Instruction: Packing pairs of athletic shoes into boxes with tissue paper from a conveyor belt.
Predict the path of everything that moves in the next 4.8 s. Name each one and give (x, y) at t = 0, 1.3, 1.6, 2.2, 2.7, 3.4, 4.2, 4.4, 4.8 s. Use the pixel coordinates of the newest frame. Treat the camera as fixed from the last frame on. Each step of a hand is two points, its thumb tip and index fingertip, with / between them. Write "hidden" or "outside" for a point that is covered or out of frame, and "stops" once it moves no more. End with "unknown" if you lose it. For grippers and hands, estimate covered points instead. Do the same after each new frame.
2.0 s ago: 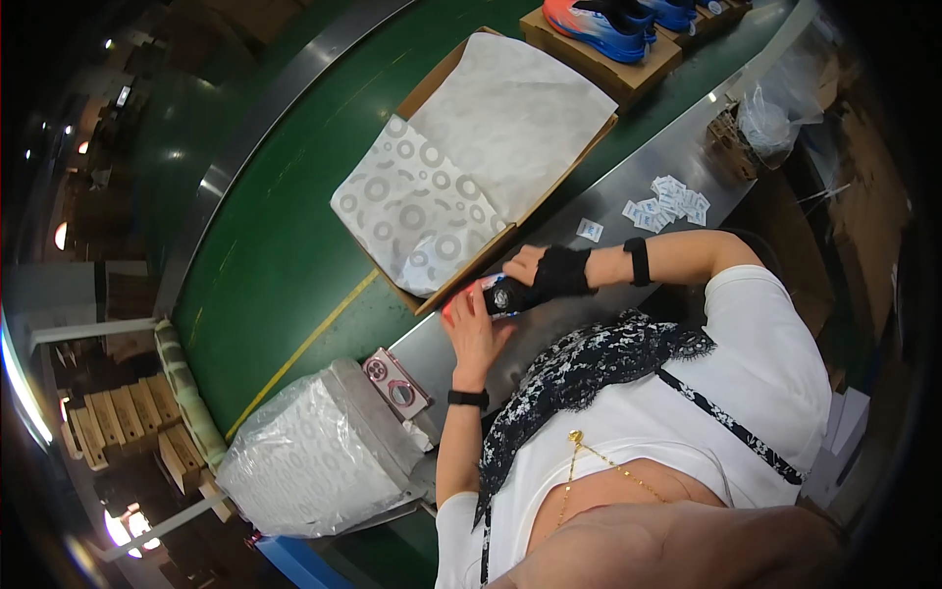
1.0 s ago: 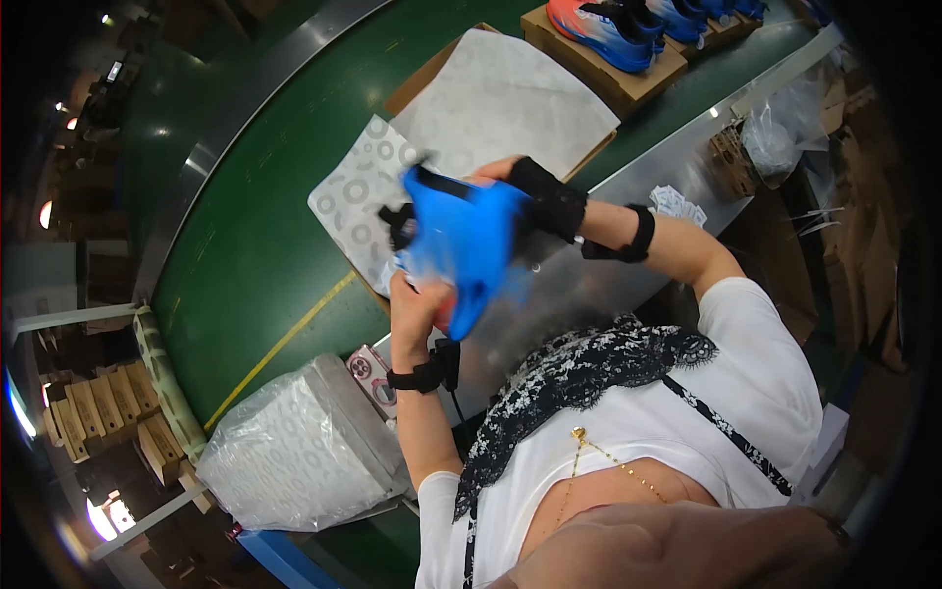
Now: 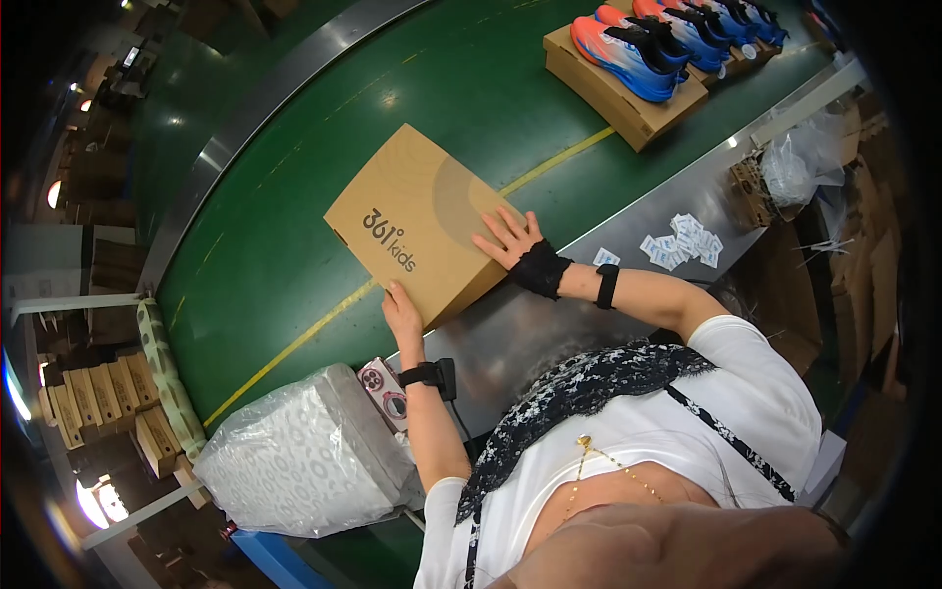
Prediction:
brown cardboard shoebox: (424, 228) (284, 486) hidden hidden hidden hidden hidden hidden hidden
brown cardboard shoebox: (621, 97) (621, 97) (621, 97) (641, 120) (629, 215) (629, 215) (571, 156) (553, 165) (564, 168)
blue and orange sneaker: (623, 62) (623, 62) (623, 62) (603, 71) (542, 141) (506, 304) (530, 353) stops
blue and orange sneaker: (648, 38) (648, 38) (648, 38) (642, 60) (586, 111) (568, 288) (551, 302) (532, 309) (532, 309)
left hand: (392, 284)/(399, 279) (305, 513)/(292, 485) (388, 565)/(366, 570) (442, 337)/(445, 325) (452, 317)/(454, 310) (477, 241)/(472, 237) (526, 291)/(513, 282) (500, 247)/(478, 228) (505, 274)/(491, 268)
right hand: (507, 252)/(479, 236) (585, 253)/(585, 248) (580, 240)/(578, 229) (605, 126)/(610, 151) (570, 186)/(567, 142) (548, 313)/(536, 266) (557, 234)/(539, 199) (547, 246)/(544, 201) (688, 170)/(700, 167)

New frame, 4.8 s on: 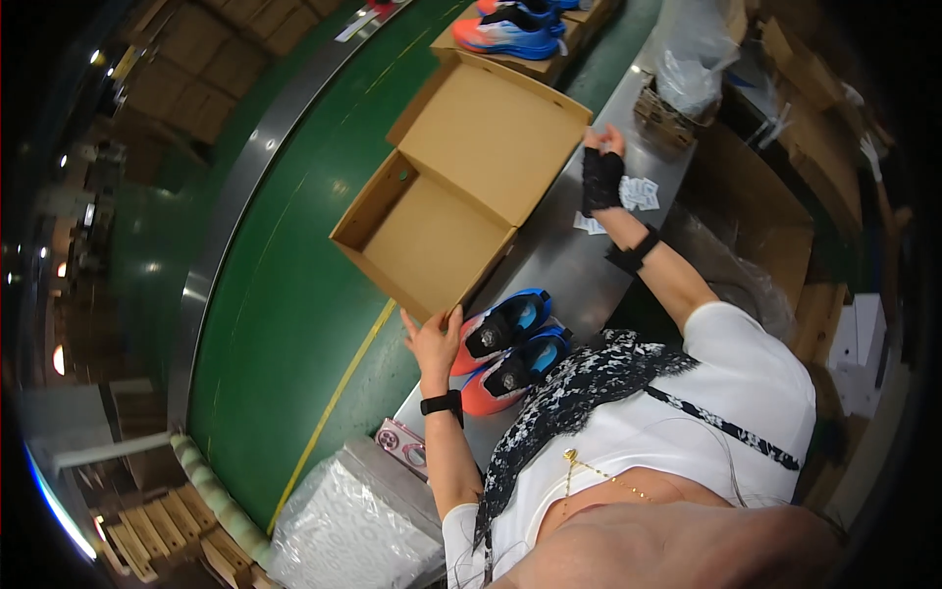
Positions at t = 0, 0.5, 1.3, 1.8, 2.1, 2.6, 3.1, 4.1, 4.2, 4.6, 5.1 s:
brown cardboard shoebox: (456, 199) (456, 203) (446, 218) (408, 251) stops
blue and orange sneaker: (515, 373) (515, 373) (515, 373) (515, 373) (515, 373) (515, 373) (498, 384) hidden hidden hidden hidden
blue and orange sneaker: (500, 328) (500, 328) (500, 328) (500, 328) (500, 328) (500, 328) (500, 328) (500, 328) (482, 345) (452, 345) (388, 275)
patterned white tissue sheet: hidden hidden (334, 530) (344, 348) (411, 235) (464, 205) (437, 202) (419, 219) (419, 211) (408, 211) (408, 211)
left hand: (459, 314)/(448, 313) (333, 470)/(324, 466) (290, 548)/(284, 542) (343, 272)/(318, 261) (384, 326)/(357, 316) (384, 345)/(392, 343) (355, 348)/(357, 346) (407, 285)/(393, 289) (406, 289)/(395, 289) (465, 368)/(425, 342) (383, 276)/(409, 281)
right hand: (583, 136)/(594, 126) (486, 296)/(477, 285) (483, 308)/(460, 296) (412, 242)/(413, 230) (539, 82)/(558, 65) (576, 132)/(596, 116) (547, 369)/(549, 360) (509, 332)/(491, 312) (539, 338)/(532, 324) (495, 334)/(496, 332) (500, 314)/(493, 300)

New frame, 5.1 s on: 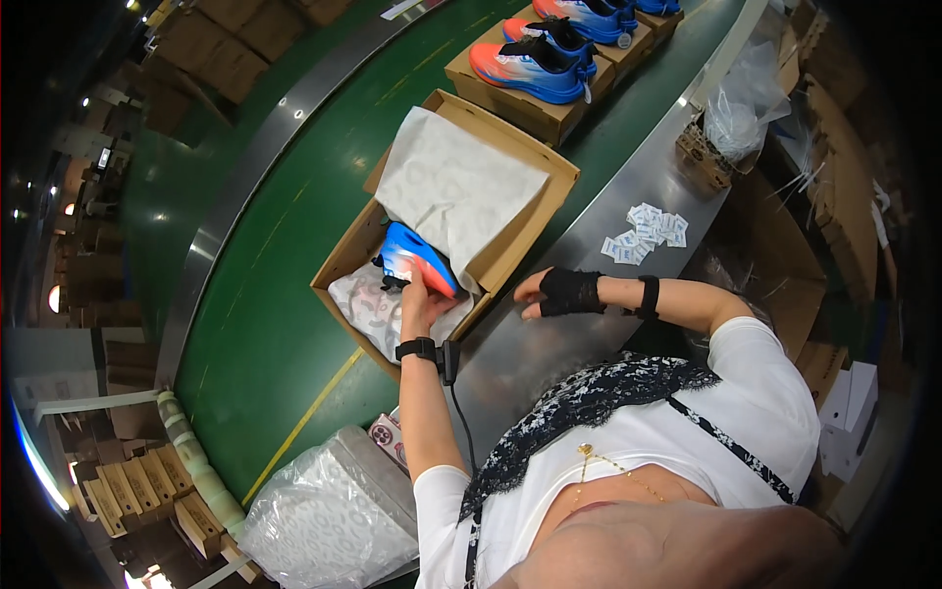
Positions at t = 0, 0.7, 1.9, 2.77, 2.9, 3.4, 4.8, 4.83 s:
brown cardboard shoebox: (445, 233) (395, 291) (299, 370) outside outside hidden hidden hidden
brown cardboard shoebox: (530, 103) (530, 103) (519, 115) (513, 213) (513, 213) (513, 213) (499, 188) (478, 202)
blue and orange sneaker: (527, 71) (527, 71) (513, 84) (493, 197) (493, 197) (502, 317) (543, 371) (543, 371)
blue and orange sneaker: (552, 46) (552, 46) (540, 54) (521, 155) (528, 143) (487, 254) (515, 341) (515, 341)
left hand: (414, 261)/(437, 270) (373, 361)/(394, 353) (287, 442)/(307, 395) (326, 533)/(322, 530) (321, 462)/(313, 459) (420, 277)/(412, 262) (438, 323)/(442, 325) (436, 329)/(440, 330)
right hand: (529, 316)/(522, 301) (462, 310)/(434, 300) (544, 120)/(547, 125) (523, 233)/(533, 228) (522, 185)/(532, 165) (522, 285)/(518, 264) (579, 178)/(575, 155) (580, 187)/(584, 166)

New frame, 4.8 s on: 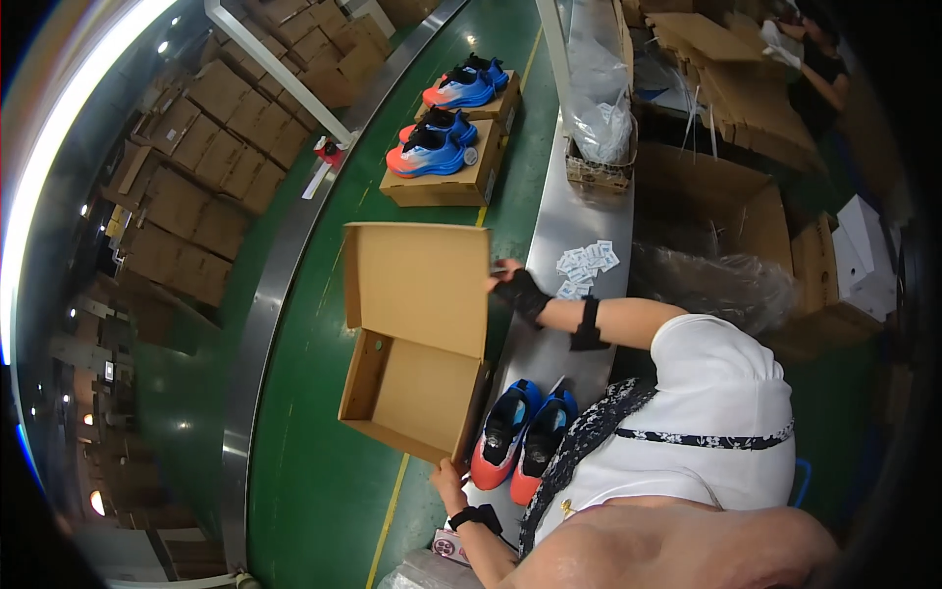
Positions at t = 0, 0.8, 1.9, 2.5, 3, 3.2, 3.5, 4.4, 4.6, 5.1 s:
brown cardboard shoebox: (415, 342) (461, 417) stops
blue and orange sneaker: (503, 433) (503, 433) (503, 433) (503, 433) (503, 433) (503, 433) (503, 433) (409, 399) (404, 440) hidden
small white desiccant packet: hidden (475, 323) (414, 394) hidden hidden hidden hidden hidden hidden hidden
patterned white tissue sheet: hidden hidden (383, 572) (409, 357) (433, 319) (438, 310) (440, 318) (421, 387) (394, 391) (412, 377)
left hand: (444, 450)/(451, 449) outside (372, 587)/(358, 576) (420, 456)/(383, 452) (382, 473)/(392, 467) (392, 463)/(395, 465) (412, 440)/(376, 450) (361, 527)/(355, 522) (356, 495)/(348, 485) (448, 447)/(435, 443)
right hand: (494, 282)/(493, 260) (478, 311)/(472, 303) (481, 439)/(440, 416) (454, 209)/(471, 188) (493, 163)/(507, 147) (497, 177)/(518, 146) (531, 351)/(519, 335) (422, 397)/(417, 386) (416, 437)/(389, 426) (485, 388)/(483, 377)

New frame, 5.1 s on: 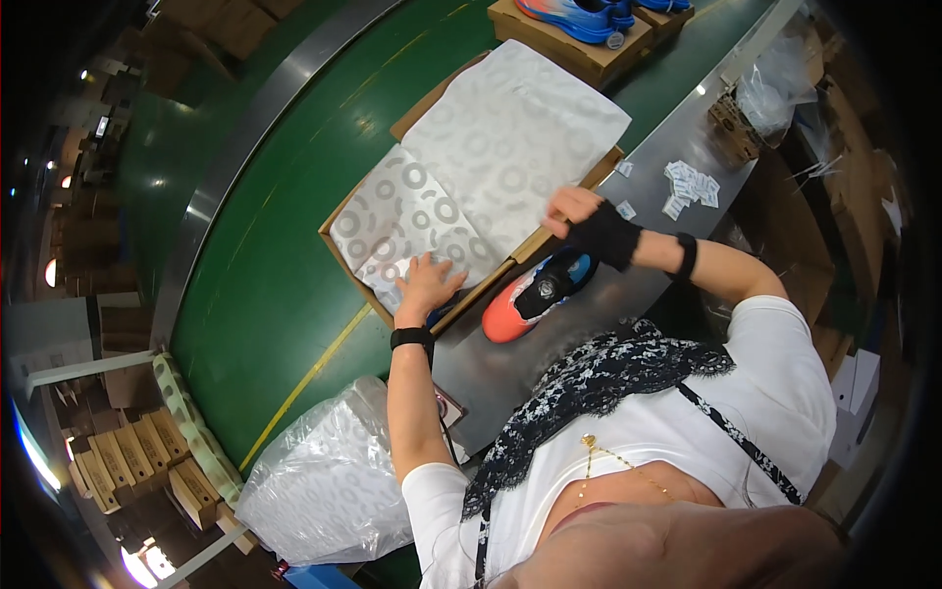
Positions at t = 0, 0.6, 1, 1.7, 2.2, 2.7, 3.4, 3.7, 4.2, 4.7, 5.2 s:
brown cardboard shoebox: (471, 228) (471, 228) (471, 228) (424, 223) (494, 197) (325, 432) hidden hidden hidden hidden hidden
blue and orange sneaker: (537, 294) (460, 278) (422, 222) hidden hidden hidden hidden hidden hidden hidden hidden
brown cardboard shoebox: (567, 47) (567, 47) (567, 47) (567, 47) (567, 47) (567, 47) (567, 47) (567, 47) (567, 47) (567, 47) (549, 41)
blue and orange sneaker: (567, 19) (567, 19) (567, 19) (567, 19) (567, 19) (567, 19) (567, 19) (567, 19) (522, 35) (536, 294) (562, 329)
blue and orange sneaker: (606, 10) (606, 10) (606, 10) (606, 10) (606, 10) (606, 10) (606, 10) (606, 10) (550, 7) (517, 240) (527, 295)
small white desiccant packet: (624, 168) (624, 168) (624, 168) (624, 168) (624, 168) (603, 198) (596, 175) (557, 209) (520, 293) (469, 247) (519, 266)
left hand: (462, 277)/(446, 265) (471, 314)/(429, 298) (433, 230)/(449, 239) (399, 286)/(408, 284) (406, 281)/(419, 265) (357, 427)/(355, 409) (417, 375)/(409, 359) (528, 229)/(538, 221) (497, 297)/(501, 297) (450, 268)/(444, 253) (504, 278)/(508, 276)
right hand: (552, 232)/(555, 219) (504, 294)/(495, 289) (547, 282)/(537, 270) (503, 232)/(478, 219) (516, 227)/(492, 211) (599, 221)/(598, 202) (592, 176)/(588, 171) (537, 217)/(527, 212) (558, 58)/(554, 33) (598, 272)/(587, 255) (517, 115)/(516, 105)

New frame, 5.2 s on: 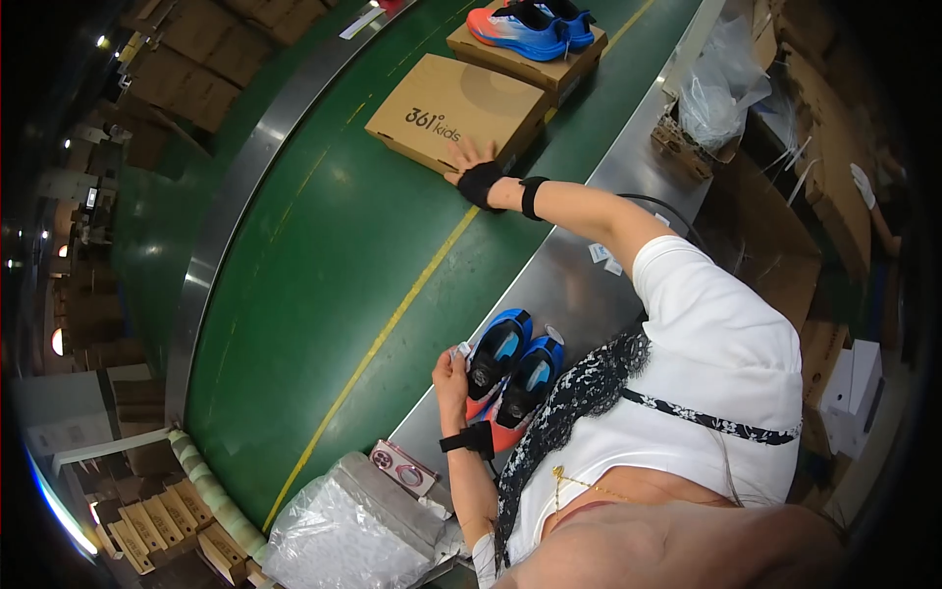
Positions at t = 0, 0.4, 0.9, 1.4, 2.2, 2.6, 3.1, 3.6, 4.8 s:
brown cardboard shoebox: (456, 118) (431, 204) (433, 257) (429, 252) (427, 233) (452, 297) stops
small white desiccant packet: (462, 350) (424, 307) (402, 359) (414, 380) (414, 380) (414, 380) (414, 380) (414, 380) hidden
patterned white tissue sheet: hidden hidden hidden hidden (329, 549) (315, 465) (380, 244) (418, 210) (397, 241)
left hand: (459, 352)/(464, 348) (435, 312)/(432, 303) (400, 354)/(388, 348) (338, 439)/(333, 431) (322, 545)/(320, 543) (301, 411)/(280, 387) (384, 354)/(357, 347) (343, 366)/(355, 362) (422, 343)/(394, 324)
right hand: (450, 189)/(450, 177) (471, 264)/(445, 254) (538, 138)/(525, 124) (463, 316)/(451, 308) (476, 303)/(473, 300) (412, 393)/(377, 361) (526, 75)/(547, 58) (553, 156)/(564, 139) (433, 322)/(424, 301)

